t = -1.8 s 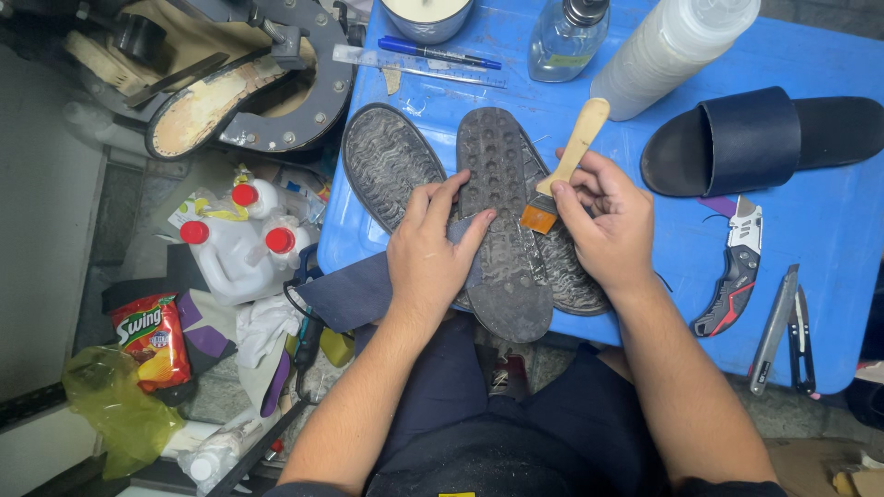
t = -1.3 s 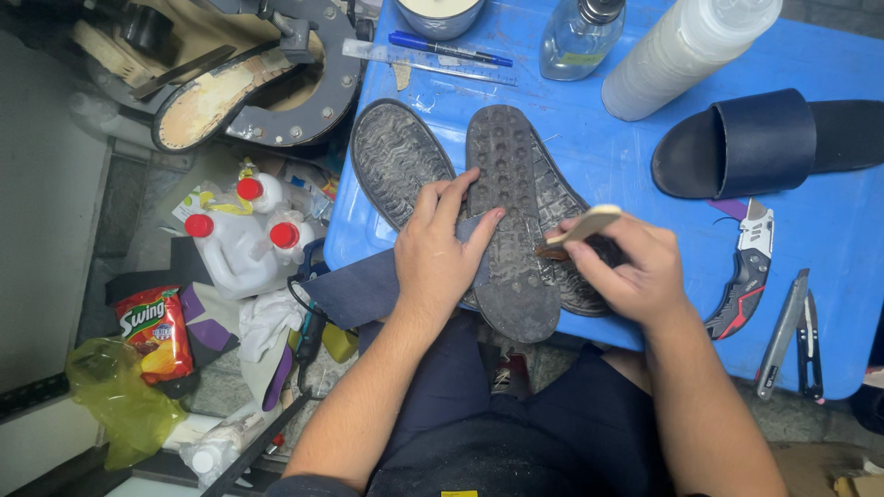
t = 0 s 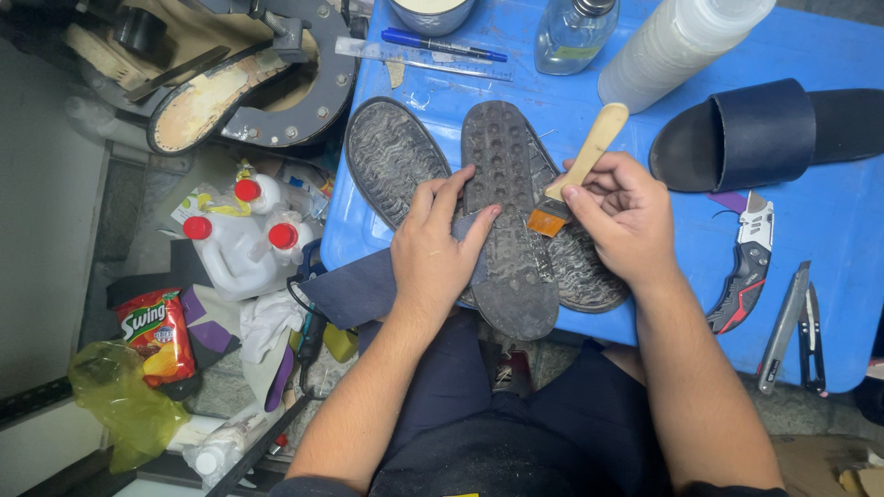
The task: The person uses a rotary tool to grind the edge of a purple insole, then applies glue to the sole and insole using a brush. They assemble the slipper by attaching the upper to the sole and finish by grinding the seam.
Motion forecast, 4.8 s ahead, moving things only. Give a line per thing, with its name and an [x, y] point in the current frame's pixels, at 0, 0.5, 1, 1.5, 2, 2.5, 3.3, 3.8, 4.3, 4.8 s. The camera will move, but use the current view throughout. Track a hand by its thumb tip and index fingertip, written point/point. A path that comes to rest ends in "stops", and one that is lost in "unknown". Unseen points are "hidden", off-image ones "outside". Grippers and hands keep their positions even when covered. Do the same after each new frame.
wooden-handled brush with orange bristles: [576, 171] [595, 259] [575, 214] [581, 186] [574, 170] [578, 263] [569, 183] [601, 254] [665, 255] [673, 243]
left hand: [497, 212]/[469, 170] [497, 210]/[468, 169] [498, 210]/[469, 170] [497, 209]/[468, 168] [497, 209]/[468, 168] [496, 209]/[467, 168] [499, 210]/[468, 170] [497, 210]/[466, 169] [380, 244]/[351, 211] [459, 371]/[456, 347]
right hand: [572, 187]/[574, 164] [576, 259]/[591, 248] [570, 231]/[574, 206] [572, 201]/[577, 180] [561, 184]/[570, 164] [564, 266]/[567, 250] [564, 205]/[569, 184] [588, 255]/[604, 240] [646, 256]/[674, 237] [668, 247]/[675, 233]

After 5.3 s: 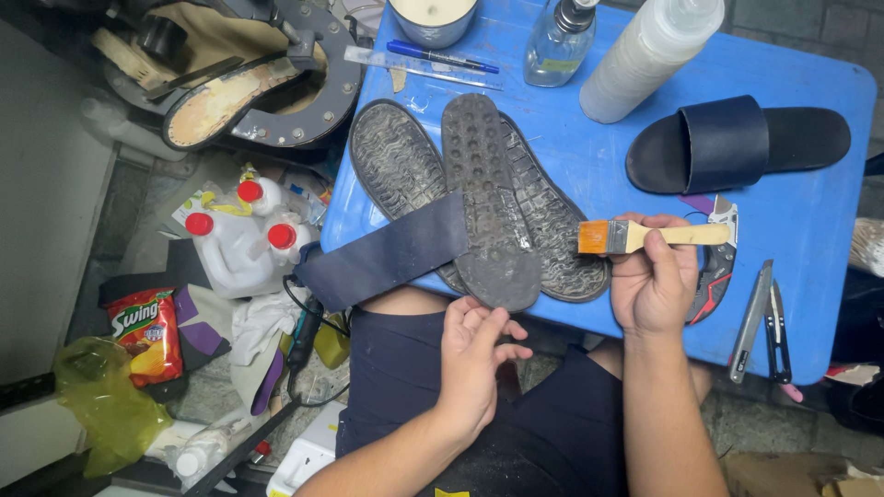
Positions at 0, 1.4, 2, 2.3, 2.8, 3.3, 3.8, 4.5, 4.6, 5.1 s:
wooden-handled brush with orange bristles: [653, 236] [737, 245] [709, 264] [698, 255] [706, 180] [715, 166] [703, 162] stops
black insole with attached navy and purple strap: [489, 203] [423, 196] [445, 198] [445, 198] [365, 190] [351, 182] [351, 163] stops
white squeeze bottle of glue: [648, 55] [648, 55] [684, 81] [701, 198] [697, 129] [700, 121] [678, 124] stops
left hand: [501, 311]/[490, 300] [482, 296]/[473, 255] [719, 121]/[684, 28] [719, 254]/[706, 143] [535, 185]/[519, 157] [518, 162]/[516, 147] [520, 160]/[514, 142] [518, 160]/[516, 133] stops
right hand: [654, 234]/[654, 222] [732, 241]/[729, 231] [710, 244]/[683, 234] [777, 217]/[697, 178] [755, 135]/[691, 129] [708, 124]/[696, 118] [673, 131]/[678, 124] [663, 130]/[674, 119] stops

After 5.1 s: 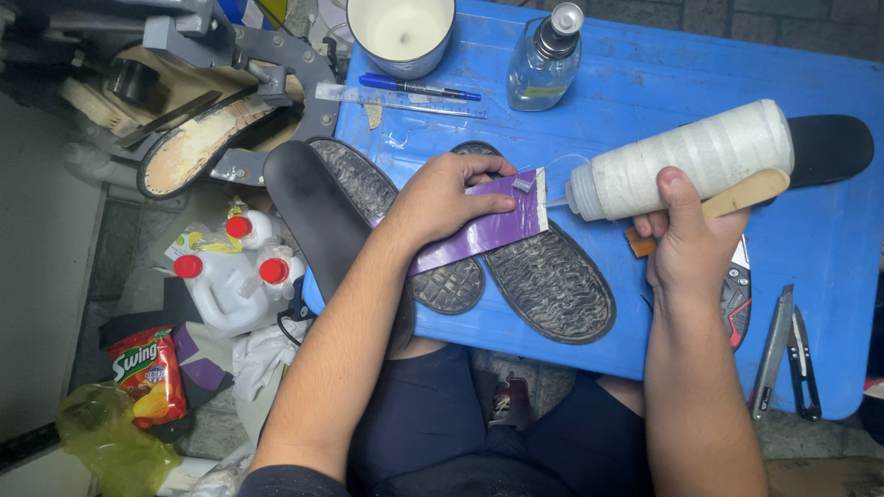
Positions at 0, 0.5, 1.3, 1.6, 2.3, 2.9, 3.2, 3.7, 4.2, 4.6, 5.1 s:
wooden-handled brush with orange bristles: [706, 208] [703, 207] [704, 197] [721, 181] [659, 121] [682, 168] [605, 228] [586, 253] [595, 188] [595, 232] [598, 259]
black insole with attached navy and purple strap: [327, 236] [327, 238] [330, 239] [329, 244] [343, 246] [335, 235] [330, 231] stops
white squeeze bottle of glue: [680, 160] [680, 159] [690, 145] [704, 127] [714, 49] [699, 52] stops
left hand: [512, 210]/[513, 177] [515, 211]/[515, 174] [514, 212]/[521, 176] [513, 209]/[519, 175] [526, 215]/[524, 179] [530, 220]/[524, 193] [528, 218]/[523, 196] [526, 219]/[520, 196] [526, 223]/[524, 198] stops
right hand: [670, 171]/[685, 158] [674, 165]/[687, 157] [687, 148]/[708, 141] [749, 122]/[697, 125] [740, 63]/[647, 62] [677, 157]/[656, 145] [586, 224]/[593, 200] [569, 249]/[573, 221] [584, 195]/[581, 179] [577, 230]/[578, 204] [582, 258]/[576, 233]

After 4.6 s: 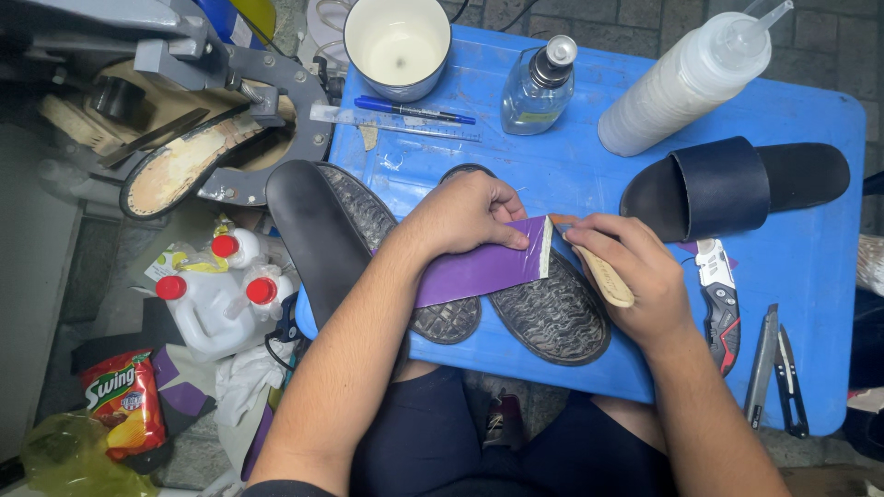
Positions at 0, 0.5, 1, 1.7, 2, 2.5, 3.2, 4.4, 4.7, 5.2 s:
wooden-handled brush with orange bristles: [590, 258] [593, 284] [590, 225] [602, 216] [594, 227] [597, 201] [597, 191] [617, 182] [596, 197] [582, 220]
right hand: [572, 255]/[573, 231] [577, 283]/[571, 259] [575, 246]/[586, 230] [583, 237]/[589, 222] [582, 246]/[585, 232] [584, 215]/[590, 203] [583, 208]/[586, 192] [601, 191]/[608, 179] [583, 207]/[589, 195] [571, 234]/[577, 220]

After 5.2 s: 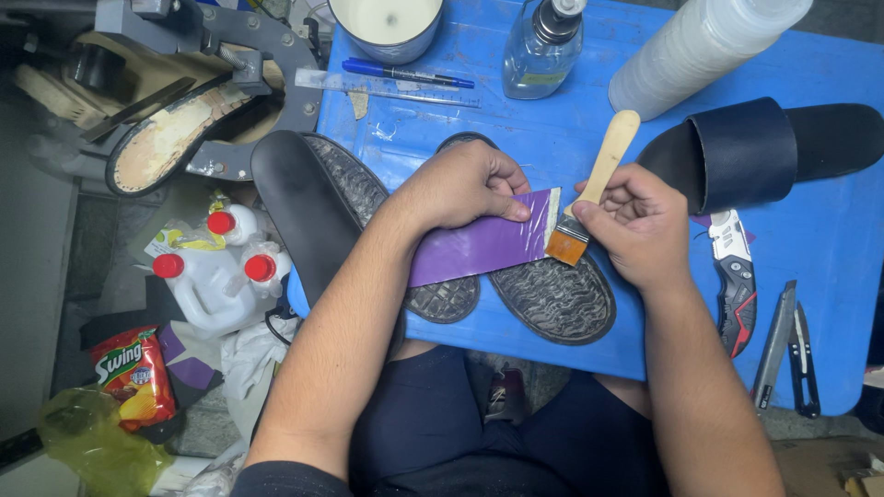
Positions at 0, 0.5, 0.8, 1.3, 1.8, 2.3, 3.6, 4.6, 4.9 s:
wooden-handled brush with orange bristles: [593, 189] [634, 155] [630, 157] [683, 154] [664, 165] [622, 170] [611, 170] [576, 219] [576, 219]
black insole with attached navy and purple strap: [314, 228] [314, 225] [314, 226] [312, 227] [313, 227] [313, 227] [328, 261] [262, 260] [293, 220]
left hand: [526, 220]/[525, 200] [525, 220]/[524, 200] [524, 221]/[526, 202] [524, 216]/[527, 197] [525, 216]/[530, 197] [526, 217]/[530, 199] [303, 252]/[283, 238] [315, 362]/[318, 343] [349, 357]/[335, 341]
right hand: [580, 205]/[587, 190] [612, 170]/[621, 157] [613, 169]/[619, 156] [655, 159]/[668, 152] [633, 170]/[649, 162] [603, 187]/[606, 173] [606, 179]/[634, 147] [484, 252]/[519, 187] [492, 246]/[535, 191]

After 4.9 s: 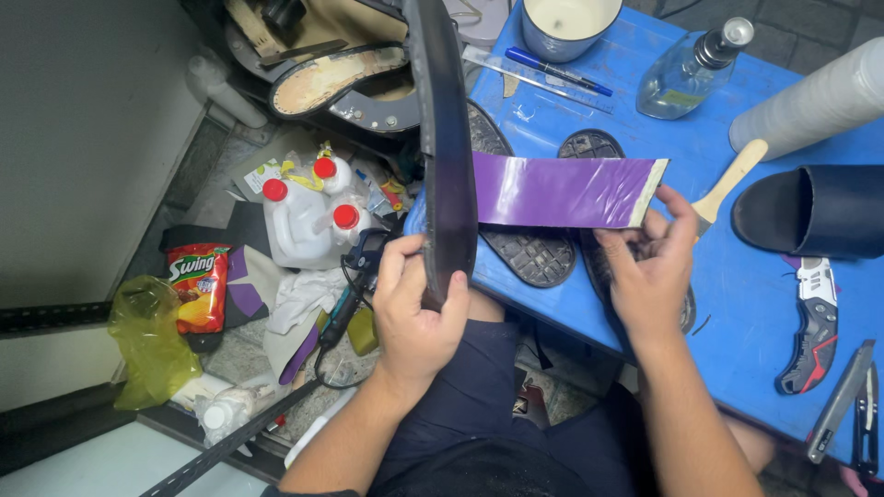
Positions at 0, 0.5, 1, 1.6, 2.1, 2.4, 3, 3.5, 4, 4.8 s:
black insole with attached navy and purple strap: [447, 149] [495, 158] [472, 164] [446, 217] [408, 150] [422, 144] [448, 135] [451, 120] stops
black rubber outsole with grid pattern: [622, 237] [622, 237] [622, 237] [622, 237] [622, 237] [622, 237] [622, 237] [622, 237] [649, 219] [686, 248]
left hand: [458, 277]/[452, 260] [518, 271]/[504, 268] [548, 270]/[527, 243] [505, 308]/[469, 258] [425, 248]/[406, 236] [436, 241]/[410, 217] [494, 229]/[473, 203] [473, 245]/[447, 215] [497, 300]/[489, 259] [501, 318]/[499, 271]
right hand: [601, 226]/[651, 189] [574, 243]/[578, 207] [575, 214]/[579, 178] [559, 201]/[558, 167] [527, 191]/[535, 149] [559, 182]/[572, 140] [590, 145]/[598, 109] [619, 244]/[631, 201] [628, 306]/[684, 251] [666, 324]/[704, 311]

